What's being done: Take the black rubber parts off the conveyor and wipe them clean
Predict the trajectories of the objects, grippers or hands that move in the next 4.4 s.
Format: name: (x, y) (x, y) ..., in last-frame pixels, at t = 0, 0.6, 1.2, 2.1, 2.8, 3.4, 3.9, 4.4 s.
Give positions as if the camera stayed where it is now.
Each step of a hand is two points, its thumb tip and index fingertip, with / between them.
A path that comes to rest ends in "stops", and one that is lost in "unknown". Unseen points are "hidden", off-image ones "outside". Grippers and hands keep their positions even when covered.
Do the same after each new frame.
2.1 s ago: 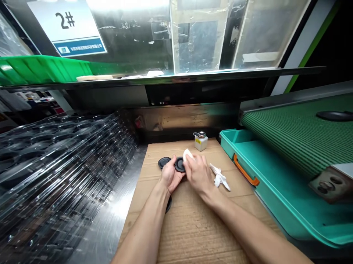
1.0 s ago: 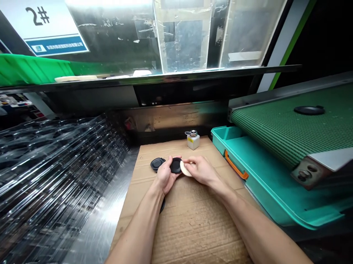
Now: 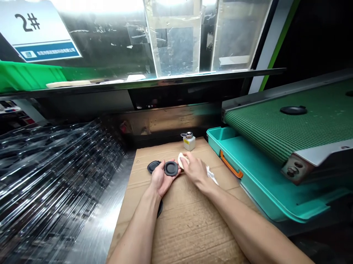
round black rubber part: (171, 169) (171, 167) (179, 175) (185, 181) (182, 178) (185, 182) (186, 185) (171, 169)
cream half-round sponge: (181, 161) (190, 170) stops
small white cloth: (212, 175) (211, 182) (192, 174) (195, 188) (193, 182) (201, 189) (200, 191) (211, 182)
left hand: (166, 160)/(174, 160) (166, 157)/(173, 157) (175, 162)/(186, 172) (180, 163)/(189, 182) (176, 159)/(189, 176) (184, 163)/(190, 187) (186, 164)/(192, 188) (162, 161)/(179, 165)
right hand: (183, 161)/(183, 158) (201, 168)/(201, 168) (187, 164)/(186, 167) (187, 172)/(187, 177) (186, 171)/(187, 179) (190, 173)/(190, 178) (189, 173)/(190, 178) (202, 166)/(203, 169)

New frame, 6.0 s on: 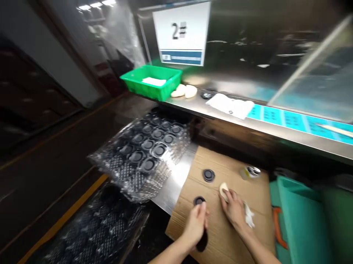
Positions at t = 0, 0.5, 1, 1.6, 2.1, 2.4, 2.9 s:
round black rubber part: (202, 239) (222, 196) (216, 188) (218, 172) (224, 231) outside (173, 244)
cream half-round sponge: (224, 191) (231, 193) stops
left hand: (206, 202)/(210, 213) (217, 175)/(219, 181) (219, 197)/(219, 185) (226, 176)/(219, 168) unknown
right hand: (225, 197)/(225, 191) (224, 193)/(220, 190) (225, 199)/(220, 196) outside outside outside outside

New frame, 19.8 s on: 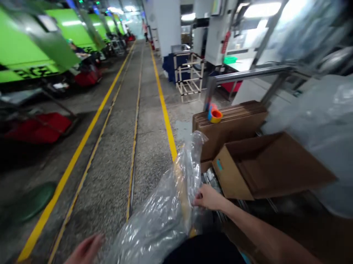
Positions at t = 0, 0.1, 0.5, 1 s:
clear plastic bag: (164, 209) (153, 216) (131, 237) (141, 216)
right hand: (195, 204)/(199, 206) (174, 220)/(182, 219) (155, 235)/(161, 238) (152, 197)/(153, 198)

